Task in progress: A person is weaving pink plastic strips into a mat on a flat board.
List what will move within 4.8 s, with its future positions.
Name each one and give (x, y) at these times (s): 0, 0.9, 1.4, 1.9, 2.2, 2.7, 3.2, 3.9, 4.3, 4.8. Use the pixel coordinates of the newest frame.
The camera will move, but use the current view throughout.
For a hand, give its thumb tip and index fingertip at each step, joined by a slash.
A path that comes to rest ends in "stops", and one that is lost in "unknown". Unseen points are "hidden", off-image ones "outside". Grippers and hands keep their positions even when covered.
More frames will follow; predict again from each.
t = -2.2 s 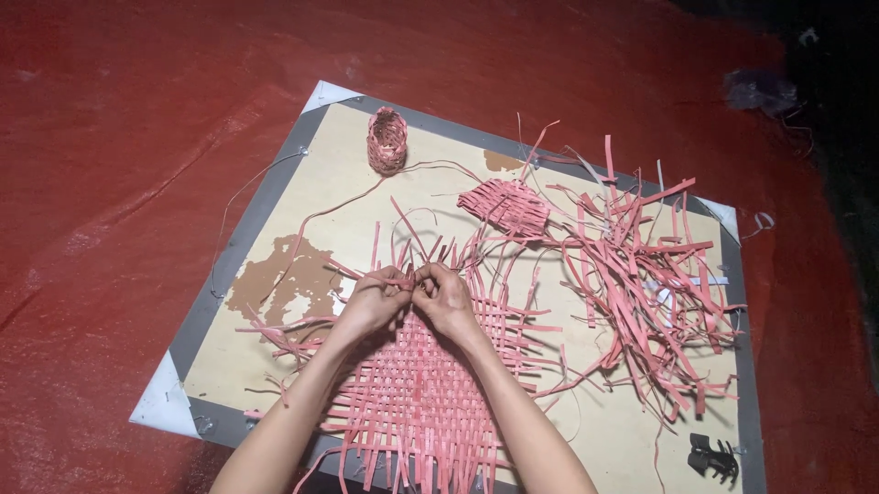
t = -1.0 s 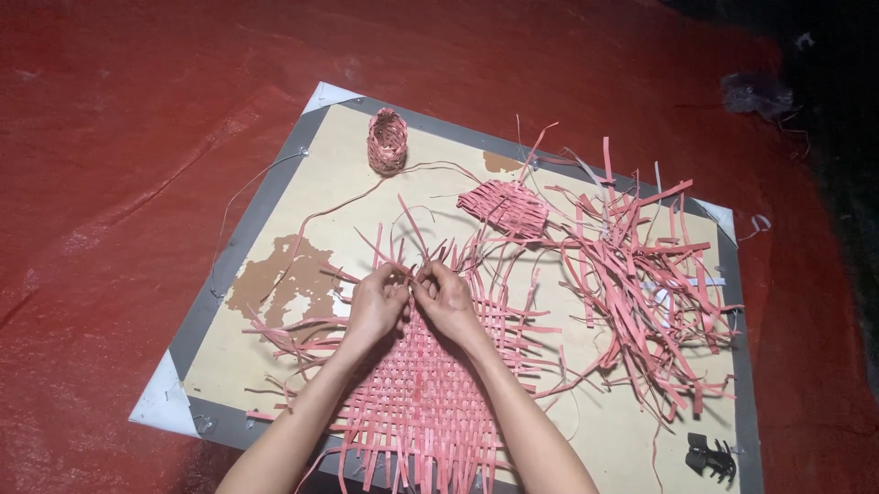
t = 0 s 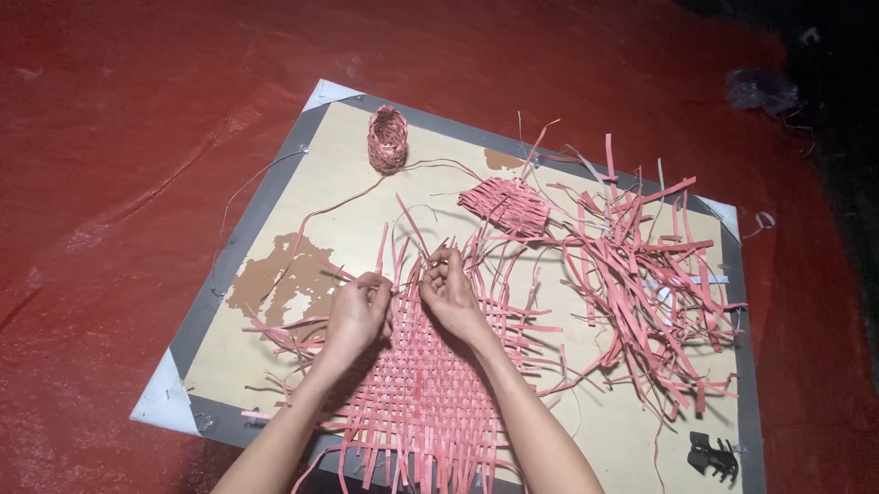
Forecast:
left hand: (396, 290)/(401, 297) (399, 308)/(397, 290) (391, 291)/(396, 283) (408, 292)/(402, 279) (401, 294)/(404, 280) (388, 295)/(396, 275) (398, 297)/(403, 285) (389, 292)/(398, 286) (397, 289)/(399, 281) (404, 294)/(408, 290)
right hand: (423, 289)/(429, 263) (412, 288)/(407, 282) (413, 290)/(406, 284) (414, 288)/(408, 282) stops

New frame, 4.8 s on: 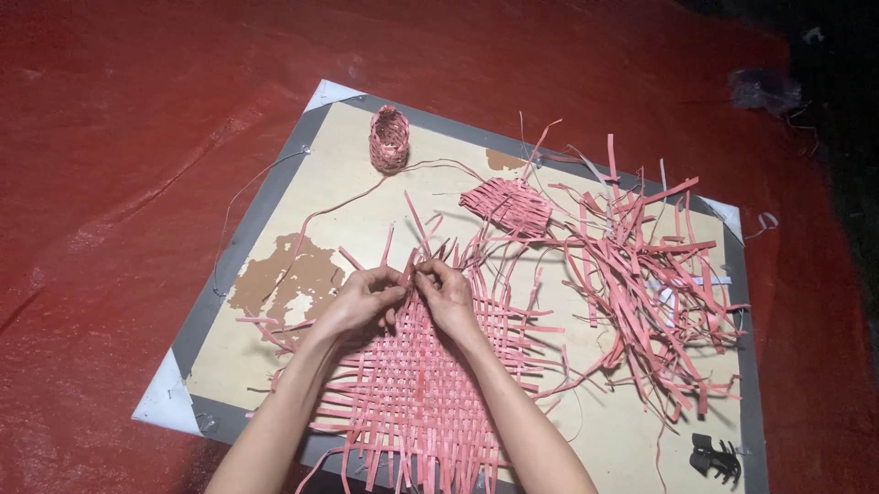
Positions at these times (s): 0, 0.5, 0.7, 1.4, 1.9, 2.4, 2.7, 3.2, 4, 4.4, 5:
left hand: (405, 294)/(410, 290) (410, 306)/(413, 300) (414, 309)/(414, 301) (407, 284)/(403, 280) (398, 286)/(403, 282) (400, 287)/(402, 286) (402, 301)/(405, 293) (384, 269)/(389, 271) (382, 295)/(389, 286) (388, 282)/(387, 282) (387, 294)/(393, 291)
right hand: (415, 280)/(412, 276) (414, 284)/(408, 279) (409, 284)/(407, 277) (411, 284)/(410, 287) (405, 289)/(405, 282) (401, 289)/(403, 284) (401, 286)/(402, 282) (404, 290)/(403, 279) (402, 291)/(394, 277) (395, 297)/(391, 282) (396, 292)/(403, 279)

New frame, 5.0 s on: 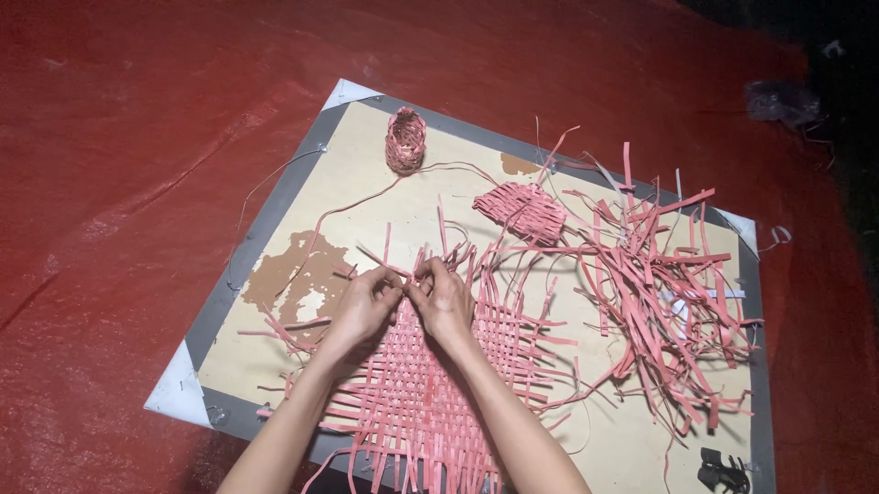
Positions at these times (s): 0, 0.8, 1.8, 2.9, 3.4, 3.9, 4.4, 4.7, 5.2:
single pink plastic strip: (430, 287) (427, 288) (432, 286) (437, 287) (447, 291) stops
left hand: (398, 294)/(404, 291) (396, 291)/(401, 287) (396, 293)/(398, 289) (401, 317)/(400, 292) (462, 339)/(441, 294) (457, 341)/(440, 291) (456, 337)/(445, 286) (454, 337)/(447, 292) (455, 338)/(443, 296)
right hand: (407, 293)/(414, 280) (404, 291)/(414, 283) (407, 289)/(410, 287) (427, 299)/(419, 280) (463, 330)/(473, 298) (464, 329)/(474, 303) (467, 324)/(477, 306) (467, 324)/(482, 302) (469, 324)/(478, 310)

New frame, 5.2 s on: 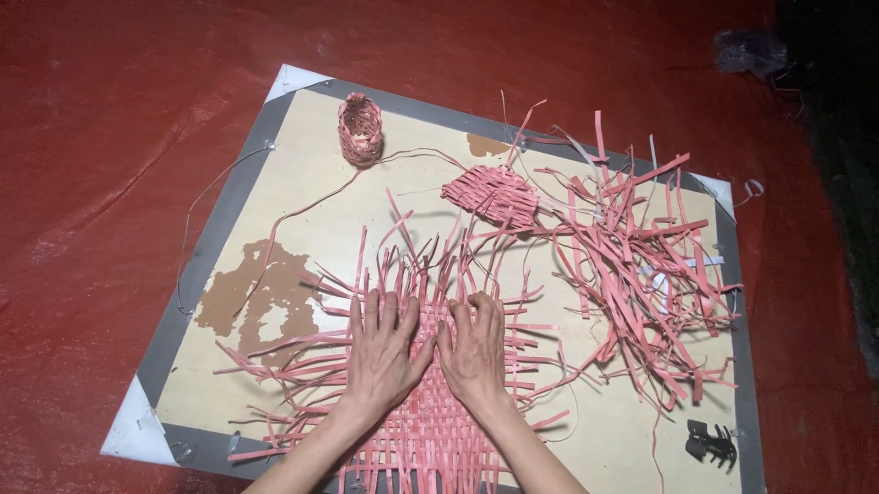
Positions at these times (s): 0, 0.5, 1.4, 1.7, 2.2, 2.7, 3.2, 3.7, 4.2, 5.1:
left hand: (431, 341)/(415, 298) (431, 340)/(414, 298) (429, 339)/(402, 306) (427, 340)/(403, 305) (426, 339)/(405, 306) (424, 337)/(406, 308) (362, 354)/(380, 320) (407, 355)/(390, 317) (406, 353)/(398, 313) (405, 356)/(388, 312)
right hand: (445, 324)/(454, 308) (445, 326)/(453, 305) (447, 334)/(446, 319) (448, 335)/(444, 319) (446, 335)/(443, 321) (446, 334)/(444, 322) (517, 329)/(502, 313) (439, 346)/(446, 326) stops

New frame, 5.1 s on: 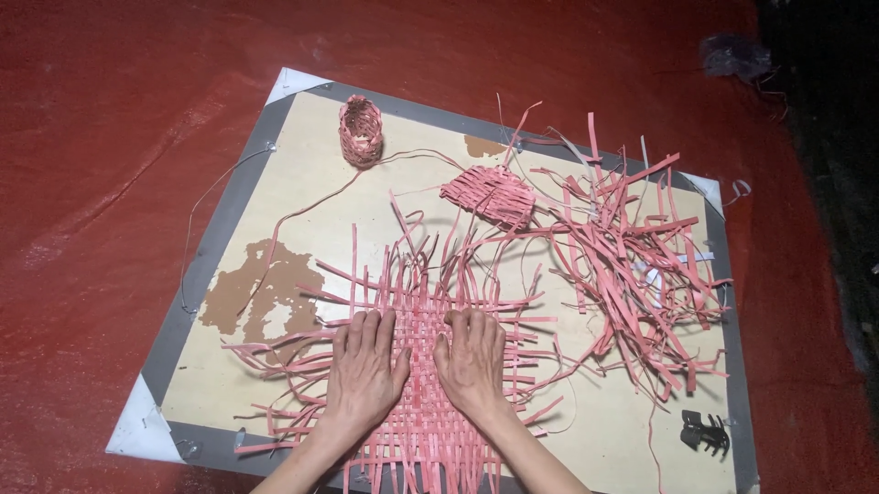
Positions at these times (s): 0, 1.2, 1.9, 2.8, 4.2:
left hand: (407, 354)/(390, 311) (409, 353)/(403, 314) (409, 351)/(388, 305) (407, 350)/(390, 306) (448, 362)/(436, 313)
right hand: (443, 339)/(452, 321) (448, 336)/(462, 317) (450, 336)/(456, 310) (450, 332)/(456, 307) (478, 342)/(481, 323)

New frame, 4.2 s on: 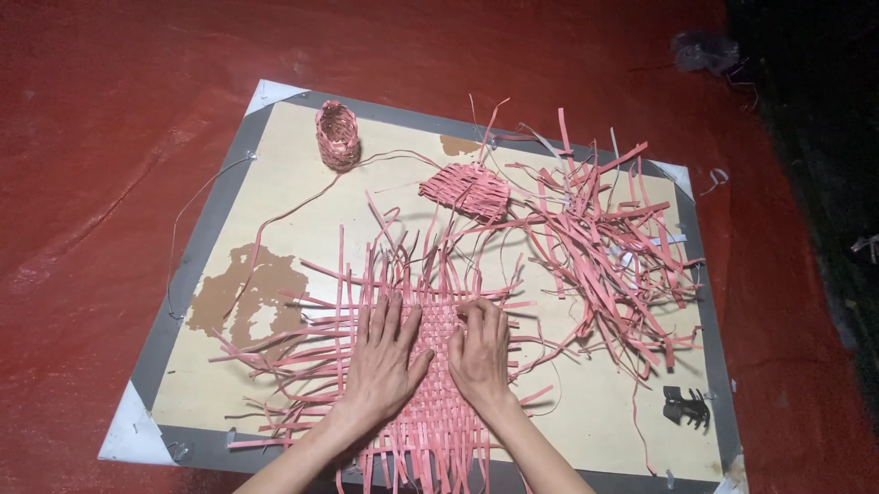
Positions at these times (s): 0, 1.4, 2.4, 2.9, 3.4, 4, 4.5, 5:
large pink woven mat: (419, 366) (420, 368) (413, 366) (414, 365) (412, 372) (402, 371) stops
left hand: (432, 350)/(418, 303) (429, 351)/(408, 308) (427, 350)/(410, 300) (427, 350)/(408, 299) (369, 322)/(377, 296) (394, 336)/(376, 303) stops
right hand: (461, 329)/(462, 310) (444, 333)/(444, 311) (441, 324)/(443, 294) (438, 323)/(442, 297) (463, 312)/(456, 298) (412, 330)/(412, 313) (410, 328)/(419, 304) (412, 326)/(424, 303)

